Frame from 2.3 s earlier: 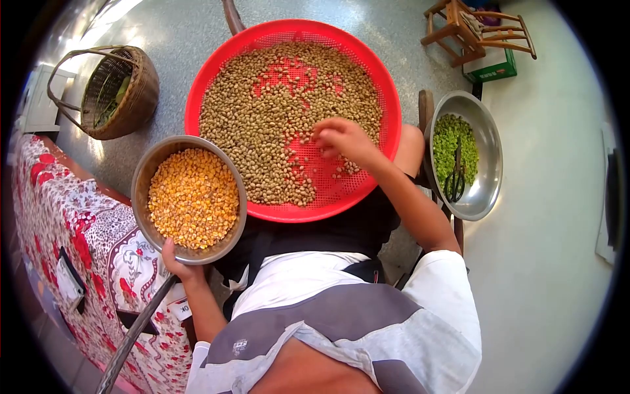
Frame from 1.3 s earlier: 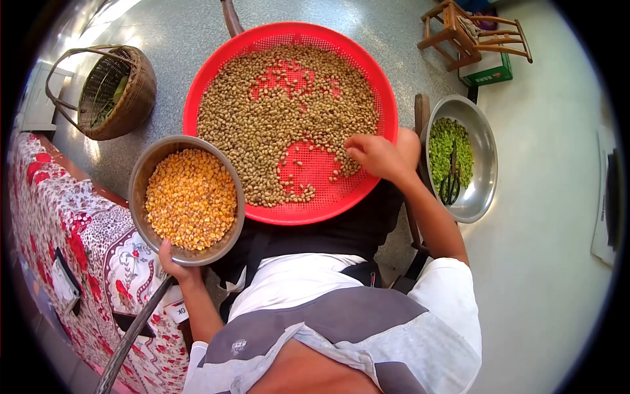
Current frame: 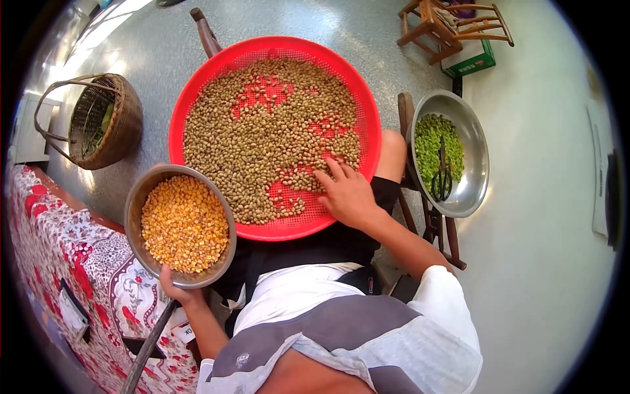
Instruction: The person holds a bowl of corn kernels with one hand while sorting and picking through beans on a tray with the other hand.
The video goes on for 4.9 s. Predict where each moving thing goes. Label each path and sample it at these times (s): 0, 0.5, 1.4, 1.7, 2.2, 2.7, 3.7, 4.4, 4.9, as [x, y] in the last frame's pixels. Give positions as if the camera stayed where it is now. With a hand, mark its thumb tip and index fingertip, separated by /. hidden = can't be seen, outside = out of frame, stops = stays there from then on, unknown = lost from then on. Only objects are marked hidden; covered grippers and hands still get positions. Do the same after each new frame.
right hand: [319, 201]/[317, 175] [295, 202]/[286, 180] [241, 180]/[228, 148] [297, 168]/[287, 137] [261, 174]/[249, 151] [311, 171]/[299, 163] [306, 178]/[305, 178] [286, 163]/[288, 163] [257, 168]/[261, 168]

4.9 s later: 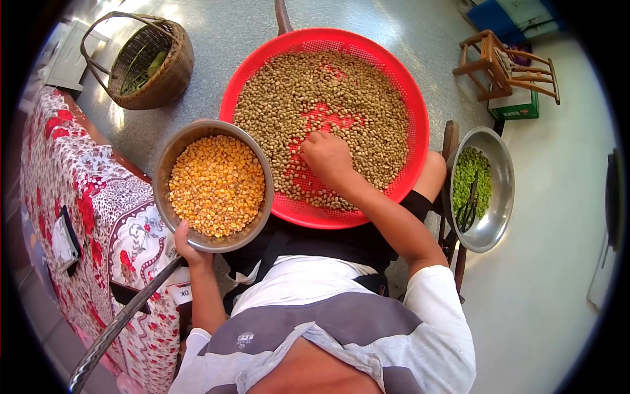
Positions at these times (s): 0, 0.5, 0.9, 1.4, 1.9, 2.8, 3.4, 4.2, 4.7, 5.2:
right hand: [306, 151]/[310, 152] [255, 164]/[250, 158] [302, 135]/[300, 129] [315, 154]/[312, 143] [317, 181]/[304, 175] [317, 173]/[320, 174] [286, 157]/[285, 157] [307, 135]/[303, 132] [256, 185]/[249, 180] [256, 110]/[260, 94]

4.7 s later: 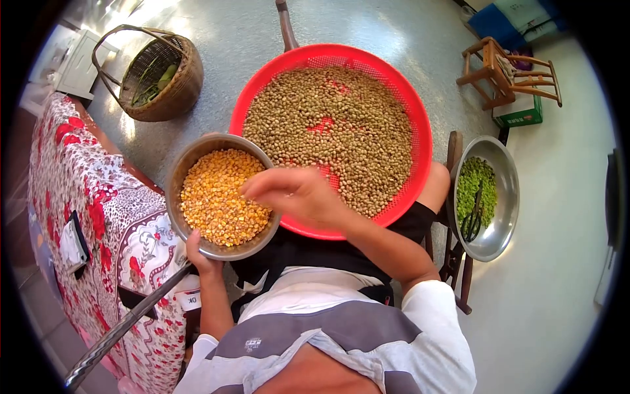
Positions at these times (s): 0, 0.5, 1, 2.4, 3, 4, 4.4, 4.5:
right hand: [264, 196]/[258, 192] [265, 126]/[268, 110] [344, 167]/[336, 158] [293, 197]/[279, 178] [278, 194]/[264, 172] [304, 163]/[305, 163] [286, 159]/[289, 150] [256, 191]/[257, 182]

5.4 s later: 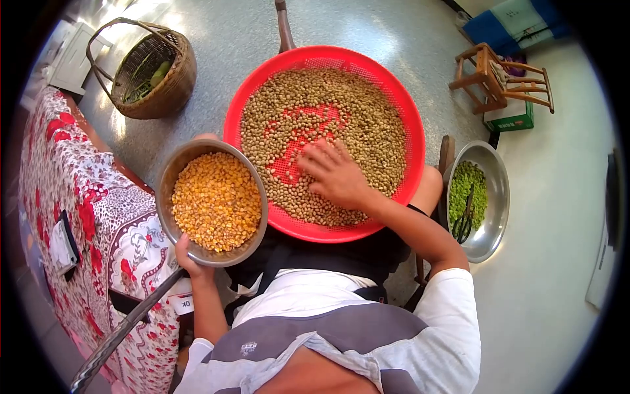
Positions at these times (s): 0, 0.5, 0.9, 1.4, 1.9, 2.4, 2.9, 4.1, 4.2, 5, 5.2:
right hand: [311, 185]/[303, 156] [264, 103]/[268, 83] [315, 153]/[307, 134] [301, 126]/[297, 112] [283, 104]/[280, 101] [276, 100]/[278, 99] [303, 103]/[304, 101] [267, 122]/[267, 115] [283, 110]/[285, 105] [271, 109]/[275, 113] [273, 108]/[273, 110]

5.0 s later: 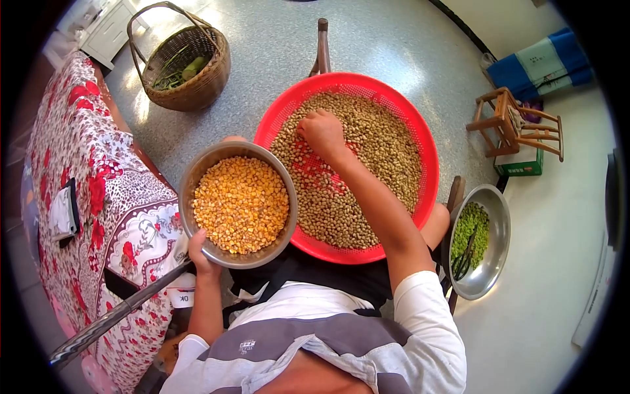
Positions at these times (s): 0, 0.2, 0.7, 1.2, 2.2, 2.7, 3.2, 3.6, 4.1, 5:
right hand: [303, 127]/[305, 131] [304, 126]/[303, 127] [307, 127]/[308, 128] [306, 121]/[307, 123] [285, 164]/[282, 142] [365, 182]/[364, 174] [322, 152]/[324, 154] [303, 157]/[303, 158] [309, 153]/[309, 153] [350, 115]/[358, 99]

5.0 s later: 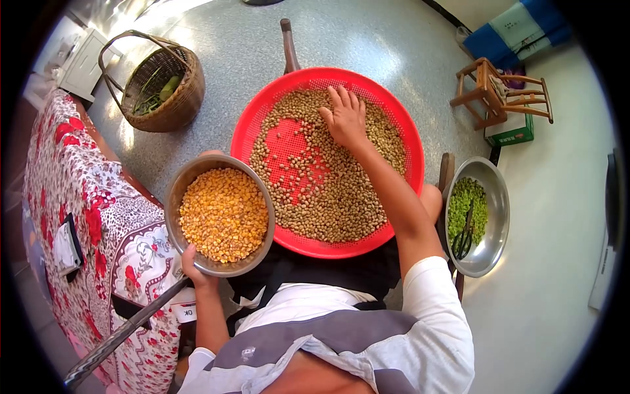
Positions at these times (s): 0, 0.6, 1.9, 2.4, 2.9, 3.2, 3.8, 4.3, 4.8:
right hand: [322, 109]/[327, 92] [339, 157]/[338, 143] [312, 148]/[311, 148] [334, 151]/[333, 148] [315, 157]/[315, 155] [250, 209]/[248, 203] [294, 105]/[302, 88] [348, 164]/[347, 155] [356, 146]/[363, 124]

